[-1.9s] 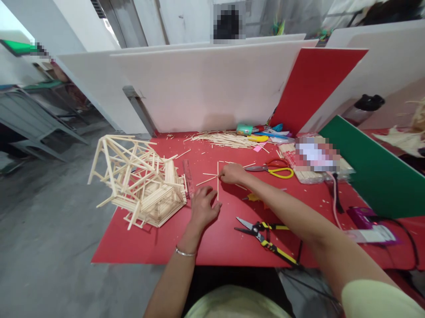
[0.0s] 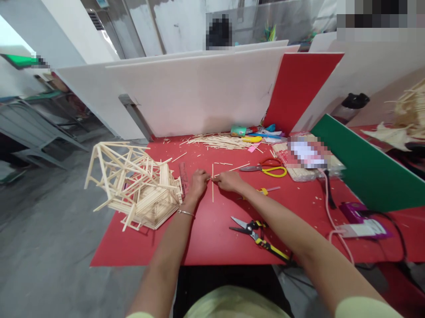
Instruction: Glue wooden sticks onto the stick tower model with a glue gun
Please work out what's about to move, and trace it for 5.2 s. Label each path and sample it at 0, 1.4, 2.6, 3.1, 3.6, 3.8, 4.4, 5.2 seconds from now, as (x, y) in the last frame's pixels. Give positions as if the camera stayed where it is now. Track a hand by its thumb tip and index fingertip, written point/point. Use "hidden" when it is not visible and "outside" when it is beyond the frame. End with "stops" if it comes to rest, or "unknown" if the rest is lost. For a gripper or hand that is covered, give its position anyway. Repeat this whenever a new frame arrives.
left hand: (208, 176)/(210, 179) (208, 177)/(210, 180) (205, 182)/(205, 184) (208, 186)/(208, 189) (205, 181)/(206, 182) stops
right hand: (217, 181)/(214, 182) (215, 181)/(214, 183) (213, 175)/(216, 173) (210, 176)/(212, 171) (209, 177)/(212, 172) (206, 172)/(209, 169) (203, 164)/(205, 162) (210, 175)/(215, 173)

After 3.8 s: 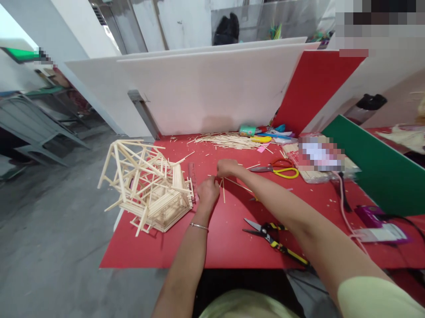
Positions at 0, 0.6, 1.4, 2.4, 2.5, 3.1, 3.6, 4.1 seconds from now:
star-shaped frame of wooden sticks: (222, 179) (223, 176) (221, 179) (221, 179) (222, 179) (218, 163) (218, 149) (213, 156)
left hand: (215, 182)/(215, 180) (214, 181)/(213, 180) (214, 182)/(215, 179) (227, 188)/(216, 173) (225, 188)/(217, 176) (214, 167)/(214, 168) (237, 178)/(234, 176) (151, 234)/(142, 230)
right hand: (215, 172)/(218, 169) (212, 164)/(213, 162) (220, 175)/(224, 173) (226, 180)/(230, 177) (229, 186)/(231, 174) (222, 169)/(223, 164) (219, 154)/(220, 157) (185, 209)/(183, 192)

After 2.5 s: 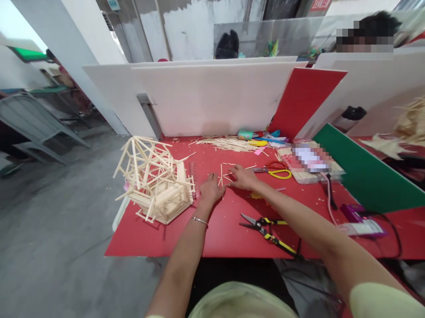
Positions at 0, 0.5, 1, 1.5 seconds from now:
star-shaped frame of wooden sticks: (222, 177) (219, 163) (219, 150) (215, 155)
left hand: (225, 186)/(217, 175) (214, 167)/(214, 168) (236, 176)/(232, 175) (157, 223)/(149, 220)
right hand: (228, 184)/(230, 173) (222, 168)/(223, 164) (219, 154)/(220, 158) (187, 203)/(186, 188)

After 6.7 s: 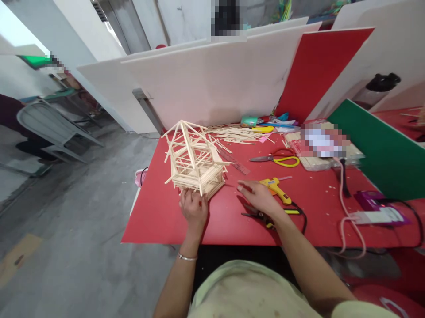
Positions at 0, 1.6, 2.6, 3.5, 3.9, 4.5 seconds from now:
left hand: (204, 195)/(202, 194) (204, 195)/(204, 191) (185, 188)/(184, 182) (191, 191)/(186, 184) (186, 195)/(179, 188) (205, 201)/(206, 211)
right hand: (239, 185)/(236, 180) (270, 167)/(275, 173) (216, 190)/(211, 179) (217, 186)/(211, 172) (221, 196)/(216, 185) (280, 195)/(282, 193)

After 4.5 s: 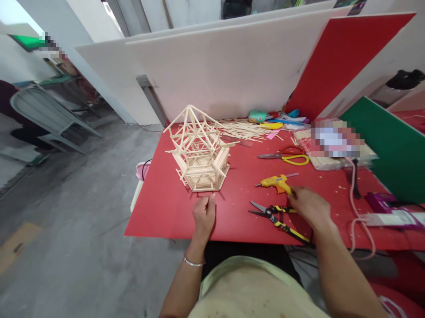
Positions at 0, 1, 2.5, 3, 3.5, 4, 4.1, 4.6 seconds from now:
yellow glue gun: (279, 184) (274, 174) (274, 174) (274, 174) (274, 174) (281, 176) (275, 183) (211, 182)
black and yellow cutting pliers: (276, 216) (280, 216) (247, 205) stops
left hand: (213, 197)/(213, 208) (221, 199)/(220, 211) (183, 186)/(179, 178) (188, 191)/(189, 195) (192, 199)/(195, 196) (190, 199)/(194, 194) (190, 200)/(193, 194) (193, 206)/(193, 204)
right hand: (289, 193)/(290, 192) (281, 226)/(283, 219) (219, 190)/(215, 180) (234, 198)/(230, 191) (253, 190)/(249, 184) (282, 189)/(289, 187) (272, 200)/(279, 198) (220, 195)/(227, 188)

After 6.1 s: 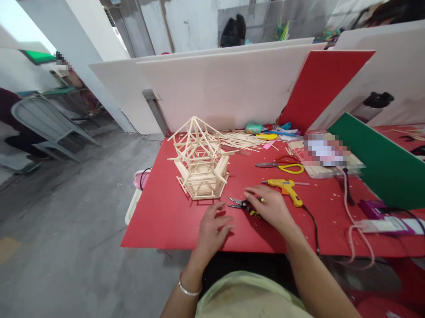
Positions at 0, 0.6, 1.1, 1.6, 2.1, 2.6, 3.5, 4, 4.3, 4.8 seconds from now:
yellow glue gun: (285, 188) (285, 188) (285, 188) (284, 187) (255, 208) (207, 190) (266, 191) (294, 192) stops
left hand: (232, 222)/(232, 222) (200, 199)/(203, 201) (202, 200)/(203, 200) (207, 193)/(208, 191) (205, 205)/(203, 208) (201, 209)/(202, 209) (222, 224)/(220, 229) (220, 219)/(219, 230) (182, 193)/(183, 192) (205, 202)/(204, 193)
right hand: (248, 192)/(244, 190) (247, 187)/(243, 186) (278, 199)/(276, 196) (290, 199)/(296, 196) (256, 223)/(260, 216) (212, 201)/(216, 196) unknown

